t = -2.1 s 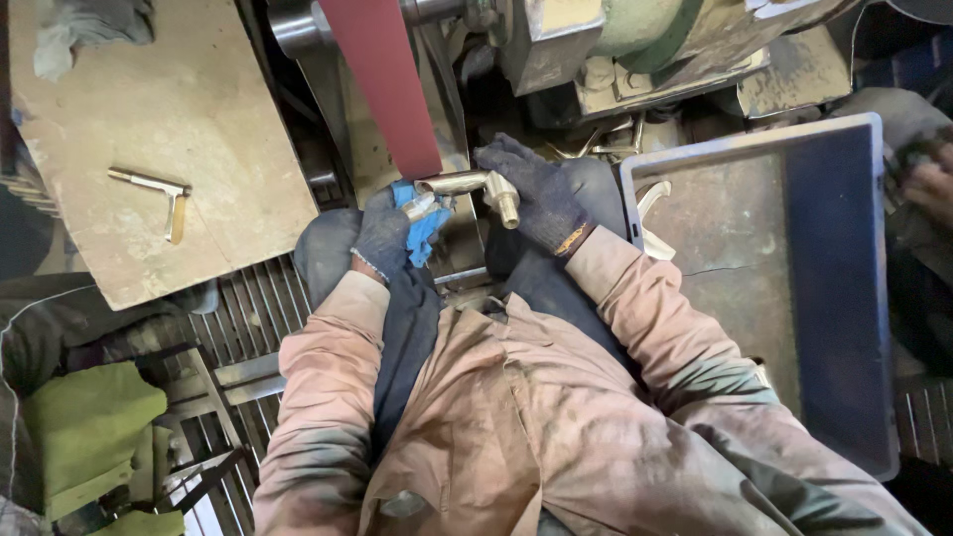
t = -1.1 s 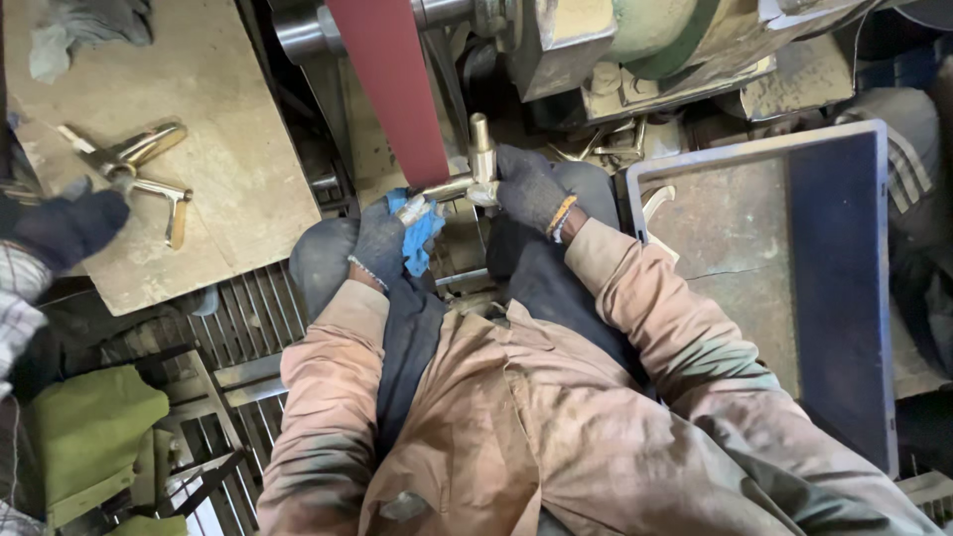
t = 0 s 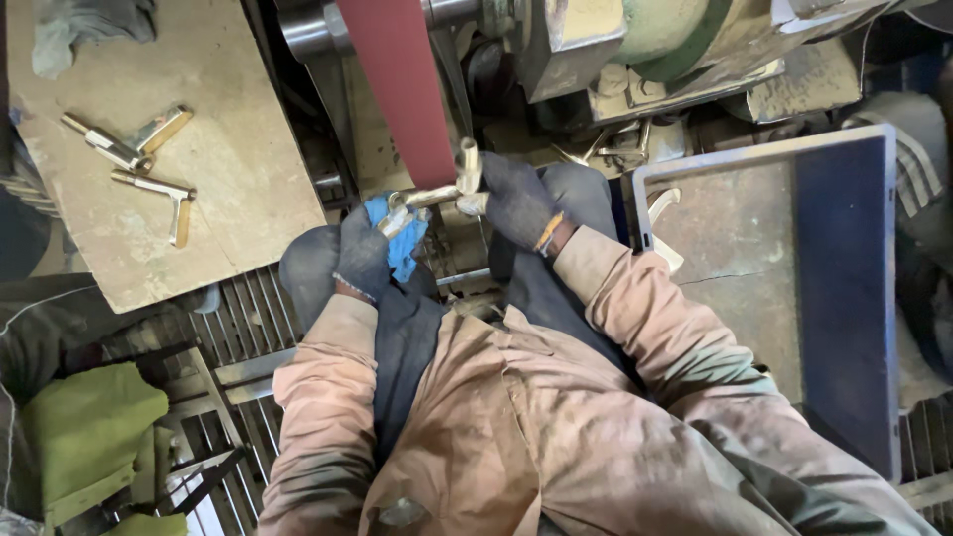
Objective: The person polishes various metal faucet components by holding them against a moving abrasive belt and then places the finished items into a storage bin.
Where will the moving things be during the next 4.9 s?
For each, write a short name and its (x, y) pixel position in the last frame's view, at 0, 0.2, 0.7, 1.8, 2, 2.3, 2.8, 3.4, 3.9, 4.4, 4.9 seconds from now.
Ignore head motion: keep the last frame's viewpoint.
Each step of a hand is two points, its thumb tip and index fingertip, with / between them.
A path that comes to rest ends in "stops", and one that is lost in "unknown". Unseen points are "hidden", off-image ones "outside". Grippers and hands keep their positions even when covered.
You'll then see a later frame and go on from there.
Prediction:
brass faucet body: (453, 186) (446, 187) (453, 187) (446, 192) (452, 183) (450, 191) (469, 181) (471, 185) (477, 186) (459, 193) (469, 179)
blue rag: (402, 241) (395, 233) (401, 238) (409, 242) (409, 236) (413, 243) (422, 238) (433, 235) (438, 236) (414, 239) (421, 235)
left hand: (404, 210)/(405, 200) (403, 214)/(396, 192) (404, 212)/(397, 193) (409, 208)/(414, 205) (410, 212)/(410, 198) (414, 209)/(416, 203) (425, 210)/(431, 203) (437, 199)/(444, 202) (440, 197)/(447, 202) (413, 200)/(421, 196) (421, 203)/(428, 200)
right hand: (464, 204)/(459, 173) (458, 197)/(455, 153) (464, 202)/(462, 180) (463, 167)/(462, 189) (459, 186)/(464, 162) (467, 176)/(468, 191) (482, 186)/(477, 173) (497, 167)/(493, 186) (495, 155)/(497, 181) (475, 214)/(475, 172) (471, 188)/(469, 173)

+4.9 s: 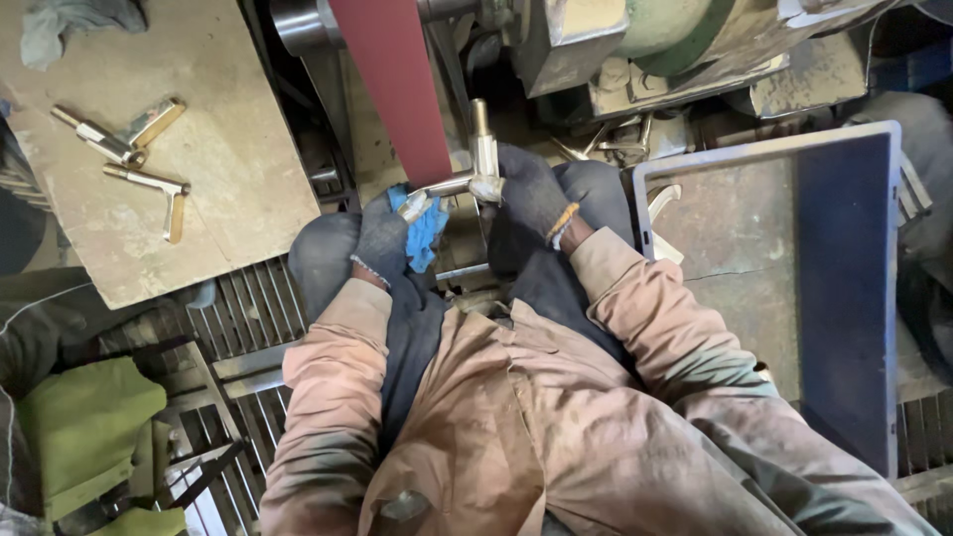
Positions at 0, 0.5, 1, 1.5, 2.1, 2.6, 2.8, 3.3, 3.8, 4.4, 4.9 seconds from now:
brass faucet body: (472, 174) (470, 180) (455, 176) (452, 178) (447, 177) (441, 187) (439, 186) (478, 218) (488, 193) (480, 191) (516, 256)
blue rag: (423, 231) (421, 238) (410, 232) (405, 236) (403, 233) (408, 235) (405, 235) (428, 240) (438, 223) (431, 224) (451, 271)
left hand: (423, 198)/(429, 195) (424, 204)/(429, 196) (414, 205)/(410, 189) (405, 206)/(407, 196) (403, 200)/(408, 193) (399, 195)/(413, 195) (398, 191)/(408, 191) (433, 208)/(442, 203) (441, 189)/(450, 193) (430, 186)/(441, 198) (463, 262)/(470, 232)
right hand: (474, 183)/(472, 168) (474, 195)/(475, 164) (472, 193)/(469, 151) (462, 181)/(453, 163) (469, 173)/(458, 168) (460, 156)/(461, 183) (461, 155)/(454, 176) (487, 247)/(492, 226) (487, 220)/(491, 202) (478, 217)/(477, 204) (531, 278)/(522, 235)

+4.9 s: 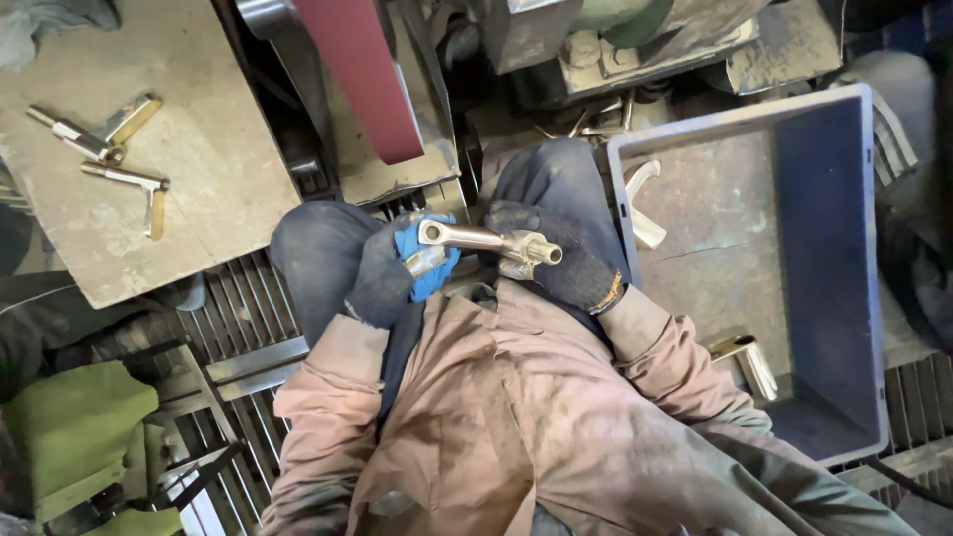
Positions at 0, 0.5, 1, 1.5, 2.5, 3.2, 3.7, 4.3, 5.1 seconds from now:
brass faucet body: (491, 241) (503, 247) (518, 244) (695, 206) (731, 229) stops
brass faucet body: (140, 183) (140, 183) (140, 183) (140, 183) (140, 183) (140, 183) (161, 220) (293, 305) (462, 291)
blue rag: (429, 261) (436, 267) (449, 275) (450, 264) (385, 244) (145, 250) (148, 257) (215, 330) (412, 294)
left hand: (439, 250)/(446, 221) (447, 262)/(452, 229) (466, 277)/(469, 243) (461, 268)/(469, 248) (397, 240)/(401, 221) (174, 241)/(134, 239) (175, 252)/(149, 249) (263, 327)/(232, 296) (408, 269)/(424, 243)
right hand: (507, 263)/(497, 221) (511, 272)/(511, 231) (537, 255)/(539, 220) (712, 218)/(689, 206) (521, 232)/(519, 204) (532, 224)/(528, 201) (536, 226)/(533, 207) (505, 251)/(495, 237) (494, 253)/(481, 234)

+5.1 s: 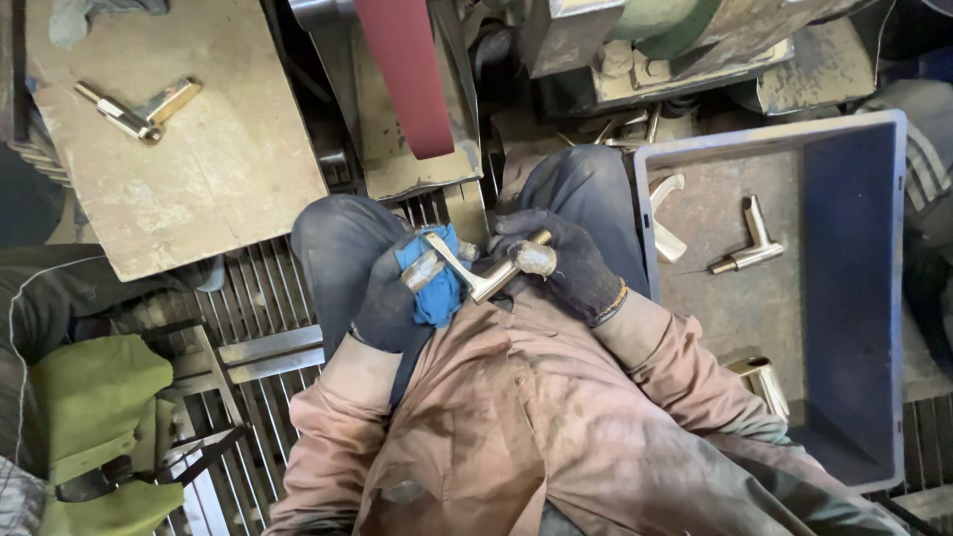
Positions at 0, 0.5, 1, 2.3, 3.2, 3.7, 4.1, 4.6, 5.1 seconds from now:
brass faucet body: (485, 281) (470, 189) (462, 159) (502, 271) (469, 180) (456, 152) (460, 156) (493, 250) (501, 217)
blue rag: (433, 283) (433, 208) (440, 201) (440, 272) (431, 216) (437, 201) (436, 206) (434, 265) (436, 250)
left hand: (431, 259)/(447, 234) (434, 169)/(445, 177) (431, 164)/(442, 159) (452, 251)/(465, 246) (426, 177)/(440, 184) (424, 170)/(434, 166) (424, 170)/(437, 174) (436, 234)/(453, 226) (444, 235)/(451, 215)
right hand: (516, 249)/(504, 230) (515, 166)/(501, 165) (500, 136)/(491, 149) (532, 246)/(522, 214) (490, 151)/(475, 178) (477, 124)/(463, 154) (474, 119)/(466, 161) (511, 247)/(498, 236) (505, 243)/(498, 211)

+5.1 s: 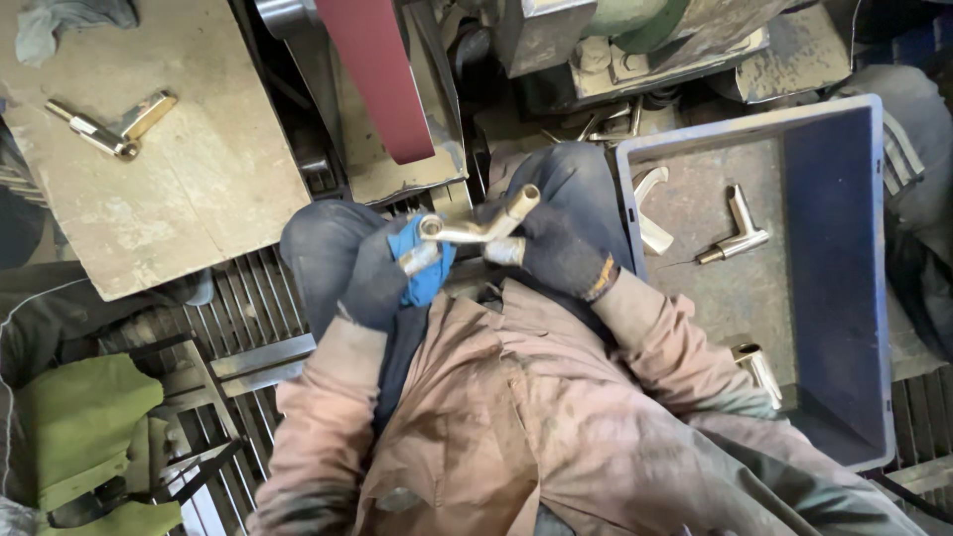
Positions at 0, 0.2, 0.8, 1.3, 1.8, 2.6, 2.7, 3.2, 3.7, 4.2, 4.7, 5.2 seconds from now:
brass faucet body: (485, 229) (476, 195) (465, 215) (452, 201) (449, 214) (461, 185) (465, 189) (470, 190) (474, 157) (463, 151) (453, 146) (451, 149)
blue rag: (424, 262) (419, 233) (418, 239) (410, 210) (418, 217) (422, 212) (426, 213) (423, 217) (425, 208) (422, 210) stops
left hand: (431, 248)/(439, 226) (423, 211)/(431, 193) (430, 216)/(431, 197) (425, 193)/(423, 181) (427, 183)/(432, 192) (429, 180)/(432, 179) (432, 181)/(436, 176) (427, 181)/(431, 177) (430, 175)/(441, 172) (425, 176)/(437, 172) (418, 178)/(431, 178) (412, 179)/(424, 178)
right hand: (493, 253)/(485, 220) (480, 216)/(473, 188) (480, 231)/(469, 202) (472, 216)/(469, 191) (481, 199)/(474, 200) (486, 175)/(489, 154) (486, 171)/(491, 149) (485, 186)/(473, 169) (478, 171)/(472, 158) (470, 155)/(464, 152) (457, 144)/(454, 146) (453, 143)/(450, 149)

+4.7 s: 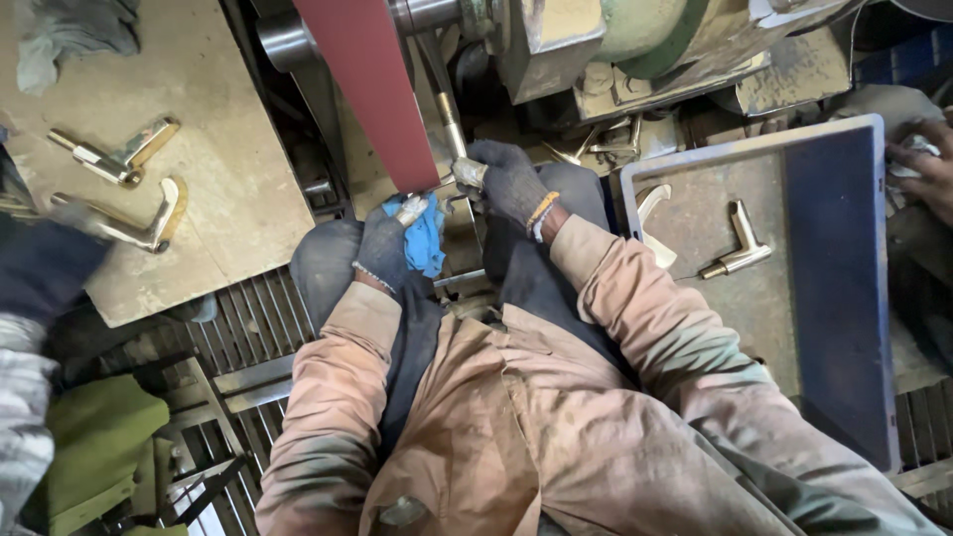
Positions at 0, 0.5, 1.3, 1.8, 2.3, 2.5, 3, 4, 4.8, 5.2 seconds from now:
brass faucet body: (453, 168) (451, 171) (441, 176) (444, 179) (452, 175) (450, 173) (451, 170) (452, 192) (457, 172) (469, 208)
left hand: (419, 201)/(431, 200) (412, 203)/(424, 200) (401, 204)/(409, 197) (401, 205)/(408, 202) (417, 211)/(415, 192) (419, 207)/(425, 199) (414, 204)/(423, 203) (423, 234)/(427, 214) (420, 200)/(430, 203) (422, 202)/(434, 203)
right hand: (457, 166)/(454, 167) (453, 164)/(450, 170) (448, 176)/(438, 171) (447, 174)/(441, 177) (459, 182)/(453, 155) (460, 173)/(457, 153) (457, 170)/(451, 162) (468, 202)/(457, 164) (464, 178)/(458, 154) (468, 220)/(466, 204)

